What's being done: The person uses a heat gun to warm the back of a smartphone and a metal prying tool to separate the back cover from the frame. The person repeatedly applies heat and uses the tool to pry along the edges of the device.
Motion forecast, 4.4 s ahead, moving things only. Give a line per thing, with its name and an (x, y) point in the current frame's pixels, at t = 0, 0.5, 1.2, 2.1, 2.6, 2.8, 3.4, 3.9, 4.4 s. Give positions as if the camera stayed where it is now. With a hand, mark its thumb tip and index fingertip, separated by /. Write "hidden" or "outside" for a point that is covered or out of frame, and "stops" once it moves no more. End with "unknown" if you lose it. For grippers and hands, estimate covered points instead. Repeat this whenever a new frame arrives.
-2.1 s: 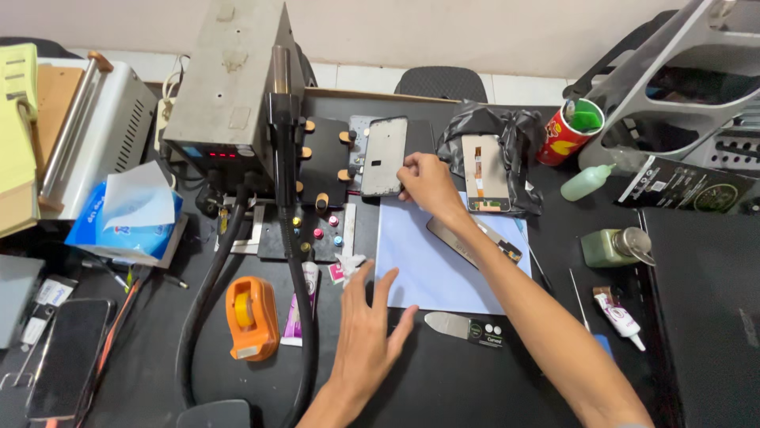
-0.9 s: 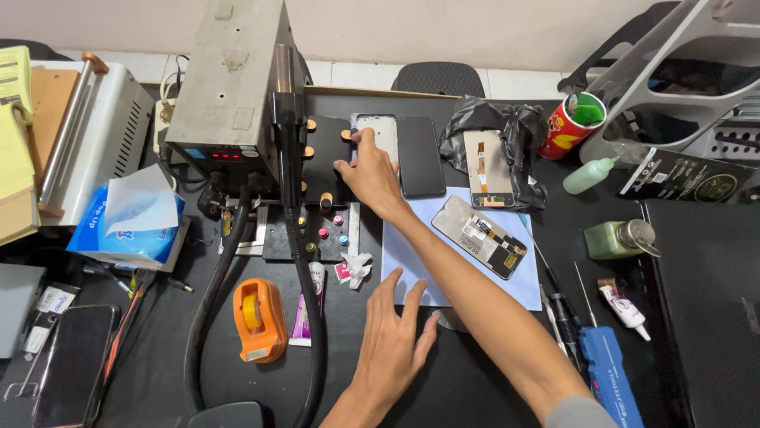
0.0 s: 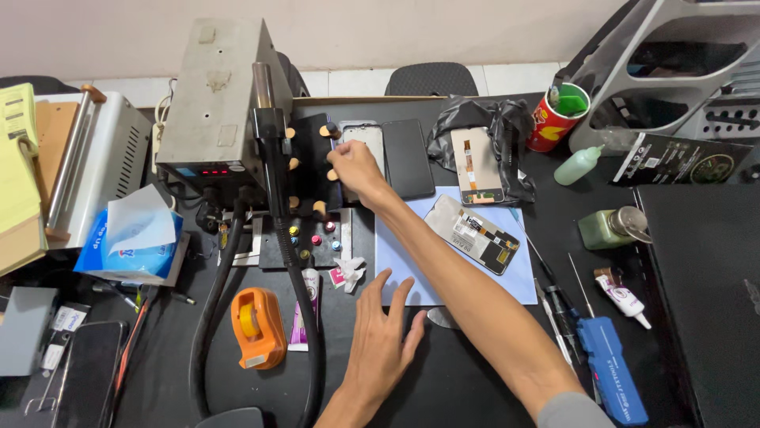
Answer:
black clamp fixture with orange pegs: (312, 164) (469, 138) (478, 155) stops
dark purple Oppo smartphone: hidden (311, 164) (311, 164) (316, 149) (316, 134) (341, 149) (396, 288) (396, 300) (406, 307)
black phone screen: (408, 158) (408, 158) (408, 158) (408, 158) (408, 158) (408, 158) (408, 158) (406, 155) (395, 117)
left hand: (420, 316)/(407, 279) (427, 318)/(416, 286) (425, 321)/(415, 290) (440, 330)/(430, 307) (438, 329)/(431, 306) (422, 311)/(413, 297) (386, 284)/(386, 275) (393, 291)/(386, 275) (409, 294)/(399, 291)
right hand: (331, 155)/(333, 155) (490, 121)/(486, 117) (500, 138)/(505, 138) (310, 171)/(327, 141) (308, 155)/(330, 151) (341, 147)/(342, 148) (408, 258)/(430, 259) (400, 167)/(431, 132) (412, 113)/(411, 121)

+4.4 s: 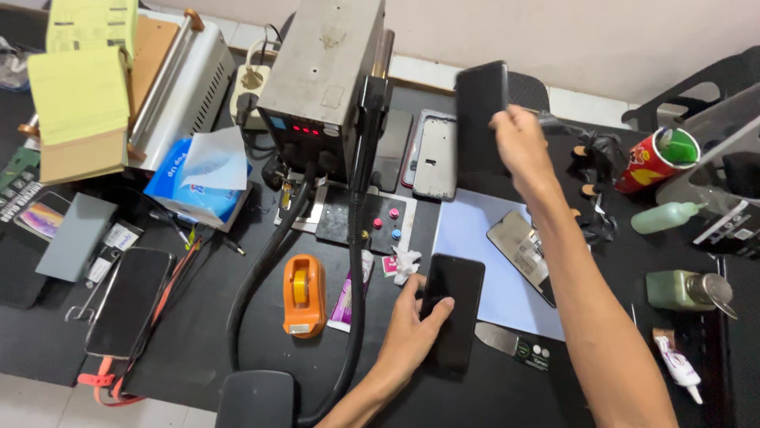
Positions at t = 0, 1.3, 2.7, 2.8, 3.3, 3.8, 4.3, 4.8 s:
dark purple Oppo smartphone: (451, 314) (443, 348) (458, 338) (460, 338) (461, 335) (460, 333) (463, 337) (458, 331)
black phone screen: (482, 119) (390, 147) stops
flat metal prying tool: (513, 345) (513, 345) (555, 375) (538, 373) (518, 370) (520, 348) (542, 370) (542, 364)
left hand: (452, 301)/(440, 295) (454, 295)/(469, 334) (420, 273)/(481, 280) (421, 273)/(482, 277) (436, 285)/(471, 275) (440, 290)/(466, 270) (444, 296)/(466, 275) (431, 289)/(453, 266)
right hand: (495, 119)/(491, 126) (406, 151)/(403, 140) (555, 380)/(567, 372) (534, 373)/(541, 363) (512, 379)/(537, 362) (512, 368)/(519, 360) (505, 375)/(505, 370) (509, 373)/(496, 366)

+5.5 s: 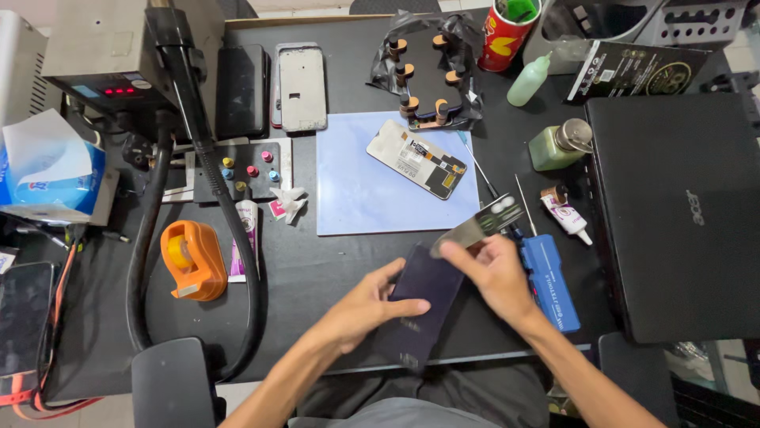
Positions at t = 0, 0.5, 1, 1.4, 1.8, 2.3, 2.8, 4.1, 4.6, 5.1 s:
dark purple Oppo smartphone: (422, 306) (411, 291) (409, 288) (393, 287) (392, 291) (382, 290) (393, 273) (351, 274) stops
flat metal prying tool: (479, 226) (493, 241) (497, 240) (489, 239) (484, 239) (472, 242) (464, 262) (450, 273) stops
black heat gun with hose: (177, 53) (177, 53) (177, 53) (177, 53) (177, 53) (177, 53) (177, 53) (177, 53) outside outside
left hand: (422, 308)/(427, 274) (415, 276)/(415, 242) (414, 276)/(414, 244) (403, 276)/(404, 241) (403, 278)/(405, 249) (395, 279)/(398, 248) (408, 293)/(391, 233) (206, 136)/(233, 113) (210, 25)/outside outside
right hand: (449, 250)/(443, 246) (457, 245)/(458, 241) (460, 244)/(462, 239) (454, 250)/(456, 245) (450, 254)/(449, 251) (440, 260)/(439, 258) (466, 242)/(473, 216) (462, 280)/(463, 254) (461, 283)/(460, 256) (456, 285)/(453, 257)

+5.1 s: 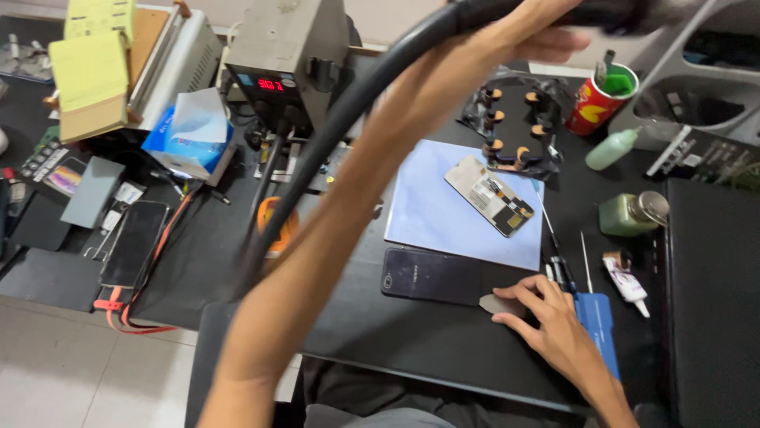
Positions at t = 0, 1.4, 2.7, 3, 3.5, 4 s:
dark purple Oppo smartphone: (431, 277) (431, 277) (457, 275) (445, 271) (450, 266) (450, 266)
flat metal prying tool: (505, 307) (531, 309) stops
black heat gun with hose: (582, 14) (487, 238) (451, 191) (424, 169) (449, 223) (478, 258)
left hand: (551, 7)/outside (506, 264)/(510, 237) (473, 206)/(470, 189) (445, 181)/(444, 169) (460, 241)/(463, 224) (491, 279)/(495, 274)
right hand: (497, 322)/(500, 295) (530, 286)/(535, 279) (462, 313)/(472, 282) (429, 303)/(448, 285) (548, 273)/(562, 271) (519, 281)/(531, 275)

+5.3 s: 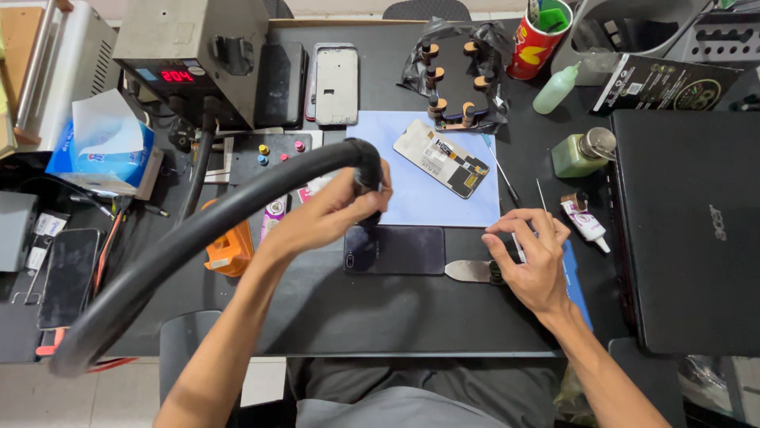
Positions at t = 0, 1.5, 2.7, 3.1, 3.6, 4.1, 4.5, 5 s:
black heat gun with hose: (368, 184) (431, 225) (435, 230) (421, 209) (390, 185) (357, 177) (385, 185) (425, 216)
left hand: (381, 199)/(385, 191) (445, 249)/(445, 250) (447, 257)/(451, 262) (433, 227)/(439, 215) (404, 198)/(409, 190) (372, 191)/(371, 187) (397, 197)/(404, 186) (433, 233)/(440, 219)

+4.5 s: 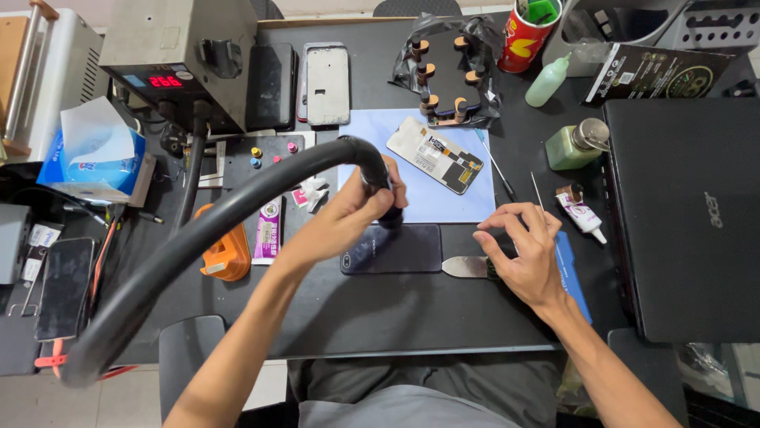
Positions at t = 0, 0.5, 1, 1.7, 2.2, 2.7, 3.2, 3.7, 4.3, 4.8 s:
black heat gun with hose: (379, 184) (419, 214) (427, 228) (388, 233) (427, 243) (406, 207) (366, 192) (360, 212) (407, 228) (431, 230)
left hand: (391, 195)/(398, 185) (428, 230)/(435, 216) (433, 260)/(431, 257) (381, 274)/(387, 263) (430, 277)/(441, 261) (420, 224)/(417, 211) (379, 210)/(383, 198) (370, 236)/(365, 237) (416, 264)/(418, 255) (446, 263)/(453, 252)

